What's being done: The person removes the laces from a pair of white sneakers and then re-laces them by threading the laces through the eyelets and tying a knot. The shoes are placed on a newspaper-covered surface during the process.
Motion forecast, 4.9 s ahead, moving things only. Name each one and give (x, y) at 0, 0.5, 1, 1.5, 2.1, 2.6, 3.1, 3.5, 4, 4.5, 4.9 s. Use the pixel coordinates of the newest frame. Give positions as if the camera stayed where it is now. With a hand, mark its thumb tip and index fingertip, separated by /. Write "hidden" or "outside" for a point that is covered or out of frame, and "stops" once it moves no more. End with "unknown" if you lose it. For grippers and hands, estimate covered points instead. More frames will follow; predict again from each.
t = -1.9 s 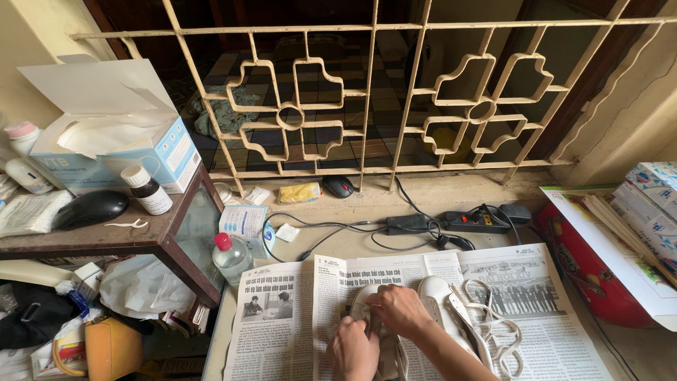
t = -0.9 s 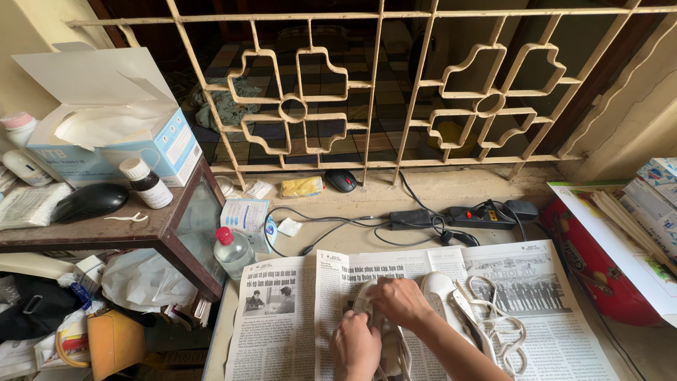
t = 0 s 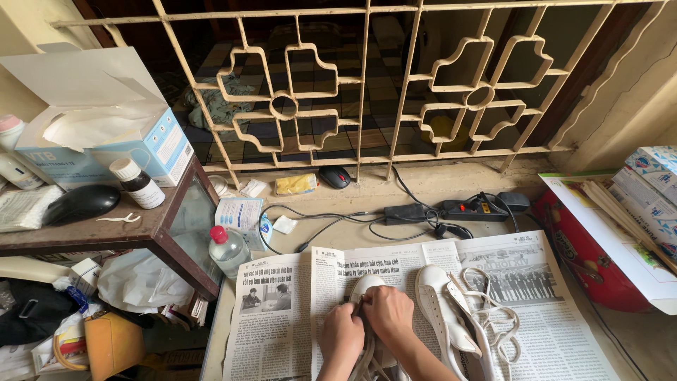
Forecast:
white sneaker: (372, 337) (373, 334) (379, 334) (380, 332) (383, 331) (384, 333) (378, 339) (373, 344) (372, 353) (372, 360) (374, 364)
white shoelace: (369, 360) (367, 355) (377, 339) (379, 318) (381, 317) (374, 343) (366, 349) (368, 352) (369, 364) (367, 368) (371, 365)
left hand: (353, 318)/(353, 309) (355, 316)/(355, 303) (360, 316)/(359, 292) (357, 317)/(357, 299) (367, 314)/(366, 301) (376, 320)/(370, 327) (361, 310)/(360, 314) (356, 322)/(357, 320) (351, 336)/(351, 340) (357, 345)/(353, 351) (348, 334)/(347, 331)
right hand: (367, 302)/(368, 299) (366, 309)/(365, 307) (375, 302)/(375, 298) (387, 311)/(387, 297) (390, 306)/(391, 297) (391, 308)/(393, 298) (387, 304)/(394, 303) (366, 327)/(385, 327) (370, 335)/(382, 312) (376, 342)/(380, 317) (375, 347)/(384, 309)

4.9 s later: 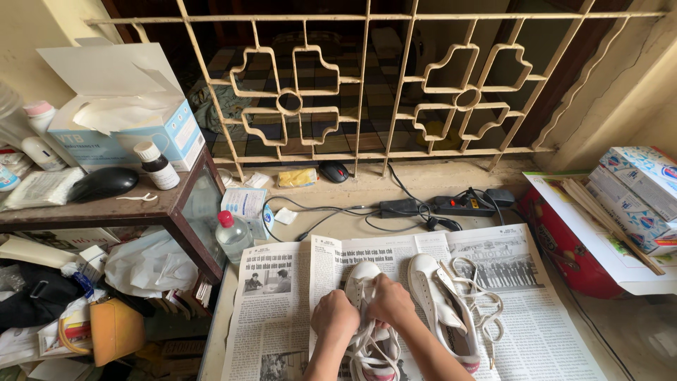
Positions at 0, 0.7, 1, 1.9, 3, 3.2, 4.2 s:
white shoelace: (366, 334) (368, 334) (368, 335) (382, 323) (388, 313) (383, 295) (375, 280)
left hand: (345, 306)/(344, 305) (357, 309)/(358, 306) (357, 312)/(358, 308) (379, 303)/(383, 310) (390, 263)/(396, 275) (392, 259)/(399, 267) (379, 241)/(387, 248)
right hand: (369, 318)/(378, 286) (375, 308)/(373, 287) (376, 305)/(376, 287) (390, 295)/(392, 280) (389, 279)/(398, 238) (383, 279)/(400, 231) (375, 282)/(396, 223)

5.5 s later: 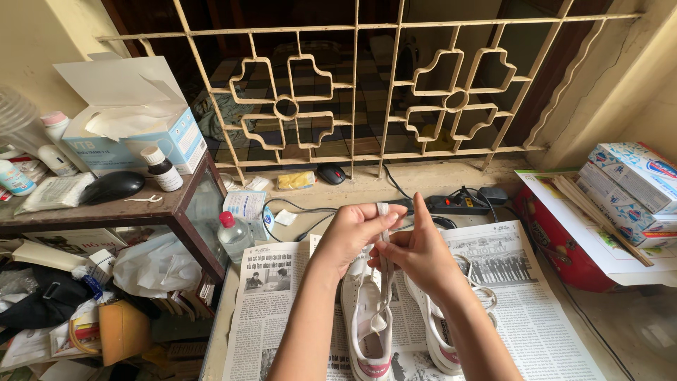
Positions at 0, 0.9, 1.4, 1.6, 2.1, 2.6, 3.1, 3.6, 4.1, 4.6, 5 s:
white shoelace: (383, 265) (371, 256) (369, 260) (369, 261) (371, 269) (377, 266) (379, 270) (374, 273) (379, 271) (376, 261) (379, 259)
left hand: (392, 218)/(400, 215) (367, 186)/(376, 186) (366, 184)/(374, 184) (365, 187)/(374, 186) (376, 202)/(385, 205) (388, 213)/(398, 223) (378, 210)/(394, 231) (354, 212)/(379, 257) (366, 215)/(381, 227) (366, 204)/(381, 208) (367, 197)/(381, 200)
right hand: (381, 242)/(422, 194) (369, 282)/(364, 291) (367, 310)/(367, 318) (368, 313)/(366, 322) (377, 344)/(364, 328) (385, 243)/(377, 212) (382, 241)/(385, 241) (386, 235)/(367, 224) (390, 253)/(363, 234) (403, 215)/(383, 244) (385, 265)/(372, 279)

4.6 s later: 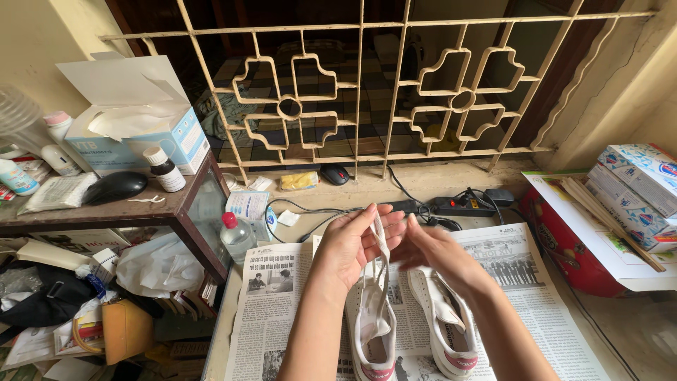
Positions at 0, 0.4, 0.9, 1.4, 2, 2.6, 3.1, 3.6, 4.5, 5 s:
left hand: (371, 206)/(387, 210) (372, 200)/(386, 203) (366, 189)/(379, 191) (369, 186)/(378, 186) (370, 185)/(381, 185) (386, 204)/(397, 213) (393, 216)/(406, 228) (393, 220)/(406, 234) (391, 197)/(403, 202) (389, 200)/(405, 205)
right hand: (409, 218)/(387, 247) (390, 269)/(377, 282) (381, 290)/(371, 306) (370, 315)/(365, 323) (373, 317)/(373, 320) (371, 341)/(367, 340) (373, 329)/(364, 330) (403, 222)/(386, 246) (382, 233)/(382, 239) (380, 240)/(380, 244)

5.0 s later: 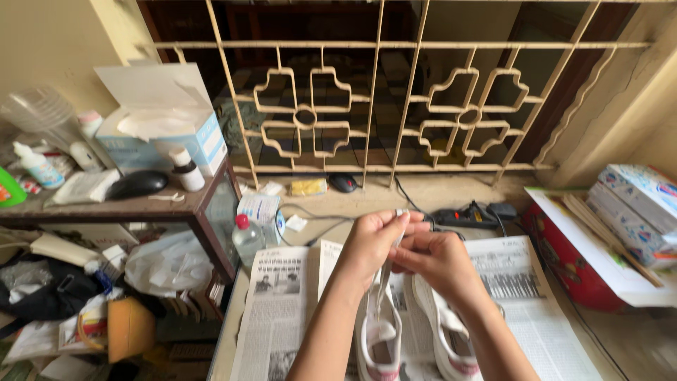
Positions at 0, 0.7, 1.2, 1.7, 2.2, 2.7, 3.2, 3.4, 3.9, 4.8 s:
white shoelace: (385, 273) (381, 299) (387, 323) (399, 313) (396, 317) (391, 310) (392, 318) (392, 315) (387, 314) (405, 307)
left hand: (404, 214)/(418, 219) (396, 237)/(414, 240) (413, 272)/(421, 253) (409, 256)/(427, 264) (402, 248)/(413, 259) (397, 237)/(413, 241) (393, 230)/(409, 236) (393, 228)/(409, 235) (396, 233)/(414, 245) (381, 247)/(399, 288)
right hand: (393, 252)/(392, 257) (388, 275)/(386, 281) (392, 302)/(384, 299) (398, 310)/(393, 308) (391, 306)/(402, 321) (385, 329)/(377, 341) (384, 366)/(382, 377) (384, 375)/outside (400, 376)/(381, 341) (398, 262)/(400, 279)

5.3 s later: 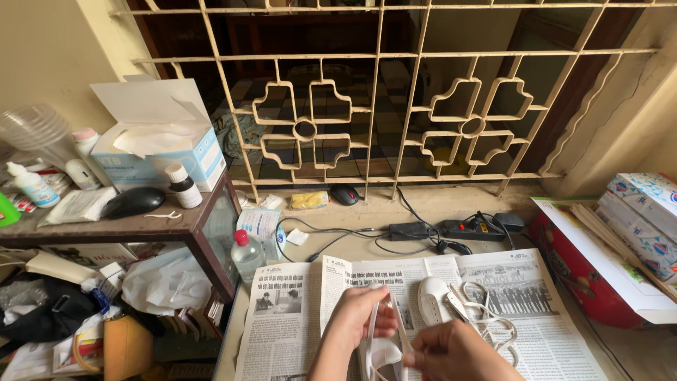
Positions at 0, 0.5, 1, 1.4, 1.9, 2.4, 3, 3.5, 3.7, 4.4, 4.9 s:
white shoelace: (389, 328) (383, 336) (390, 332) (390, 331) (401, 330) (403, 326) (403, 324) (402, 328) stops
left hand: (384, 285)/(390, 297) (380, 298)/(386, 306) (379, 310)/(386, 315) (387, 324)/(385, 332) (365, 334)/(367, 332) (382, 305)/(370, 300) (380, 306)/(367, 306) (376, 309)/(366, 300) stops

